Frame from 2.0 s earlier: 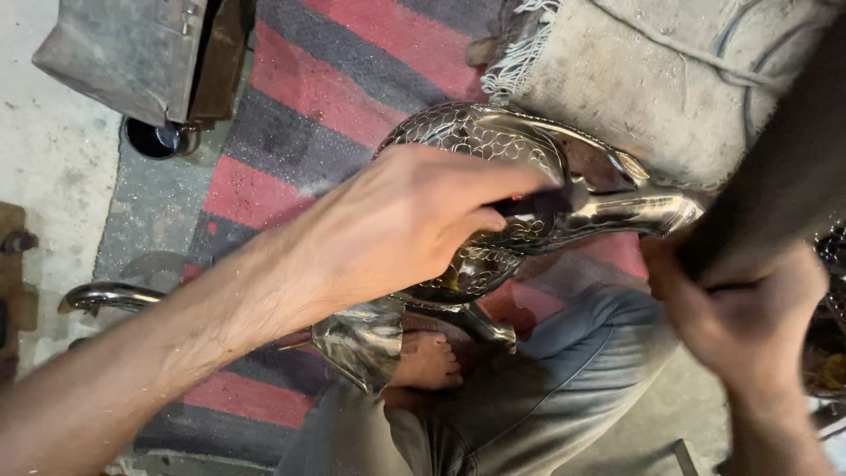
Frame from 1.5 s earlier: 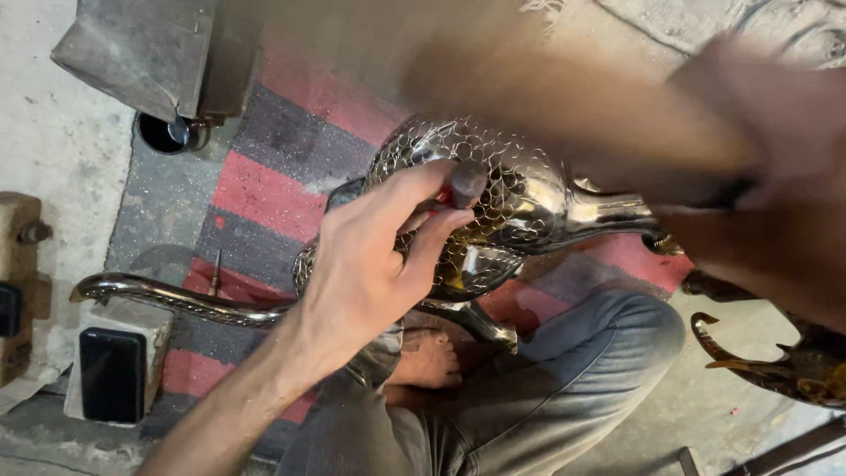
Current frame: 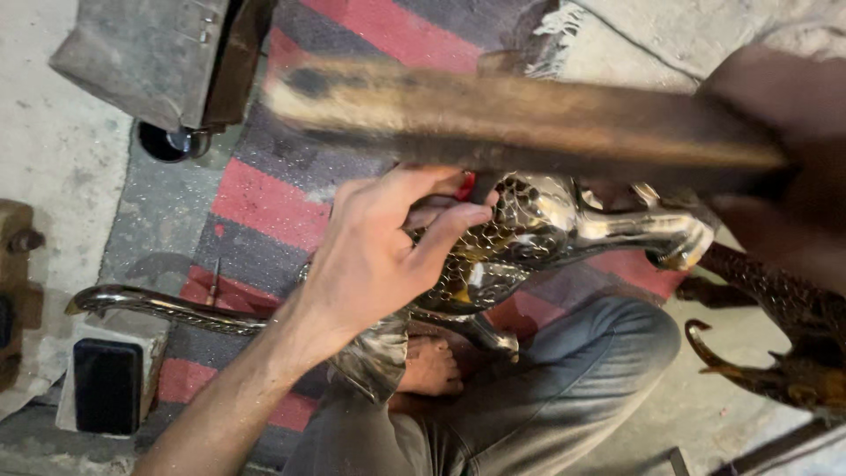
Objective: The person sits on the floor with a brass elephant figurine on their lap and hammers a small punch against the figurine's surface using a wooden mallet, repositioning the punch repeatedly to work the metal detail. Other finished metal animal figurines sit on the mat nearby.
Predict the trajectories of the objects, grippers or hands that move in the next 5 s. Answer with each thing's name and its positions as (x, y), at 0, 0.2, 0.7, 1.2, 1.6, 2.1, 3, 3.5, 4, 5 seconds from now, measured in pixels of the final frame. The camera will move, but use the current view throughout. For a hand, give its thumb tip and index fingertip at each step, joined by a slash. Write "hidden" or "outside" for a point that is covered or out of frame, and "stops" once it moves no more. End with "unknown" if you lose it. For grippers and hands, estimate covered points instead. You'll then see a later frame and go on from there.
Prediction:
dark metal punch with red band: (478, 189) (491, 185) (506, 191) (506, 193) (473, 220) (527, 193) (557, 258) (537, 201) (468, 164) (471, 159)
wooden mallet stick: (529, 122) (537, 124) (828, 81) (582, 116) (477, 170) (799, 190) (753, 349) (632, 155) (663, 53) (569, 53)
left hand: (477, 213)/(478, 161) (482, 213)/(484, 161) (489, 217)/(507, 155) (490, 223)/(508, 165) (472, 233)/(470, 199) (499, 223)/(531, 158) (483, 231)/(580, 245) (502, 221)/(540, 184) (469, 208)/(466, 154) (467, 192)/(475, 133)
right hand: (702, 195)/(693, 139) (683, 197)/(674, 139) (709, 168)/(720, 151) (669, 223)/(657, 186) (632, 184)/(631, 143) (669, 248)/(688, 235) (617, 306)/(631, 316) (669, 256)/(684, 239) (688, 188)/(666, 127) (714, 182)/(729, 151)

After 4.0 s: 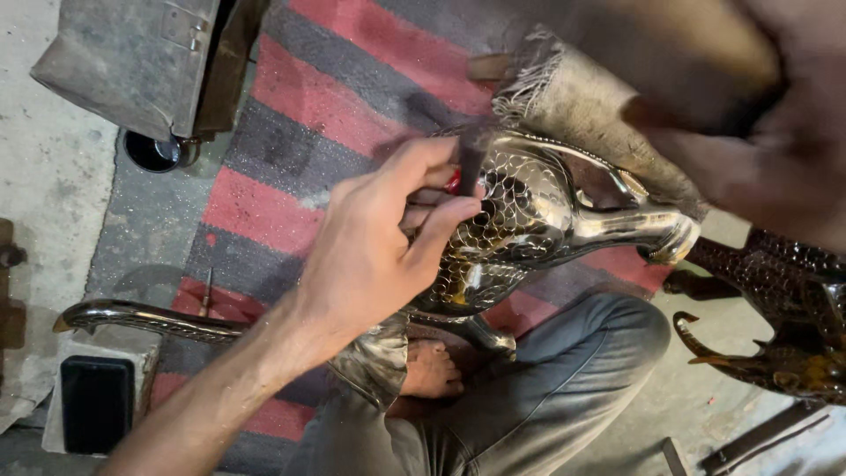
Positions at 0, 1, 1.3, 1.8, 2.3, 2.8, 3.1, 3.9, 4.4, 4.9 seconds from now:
dark metal punch with red band: (469, 165) (474, 160) (511, 178) (535, 220) (570, 241) (564, 272) (557, 277) (543, 199) (487, 126) (478, 124)
wooden mallet stick: (654, 53) (563, 53) (725, 68) (672, 210) (725, 245) (780, 339) (688, 333) outside outside outside
left hand: (471, 209)/(467, 156) (471, 193)/(477, 134) (495, 211)/(507, 157) (498, 235)/(558, 196) (510, 232)/(601, 225) (483, 232)/(582, 266) (487, 237)/(570, 269) (496, 209)/(561, 173) (488, 175)/(499, 96) (485, 168)/(482, 104)
right hand: (681, 184)/(659, 125) (707, 178)/(720, 147) (727, 217)/(736, 165) (705, 275)/(729, 273) (607, 309)/(623, 314) (628, 315)/(645, 321) (613, 317)/(642, 322) (697, 261)/(723, 266) (717, 196)/(758, 163) (748, 120)/(741, 93)

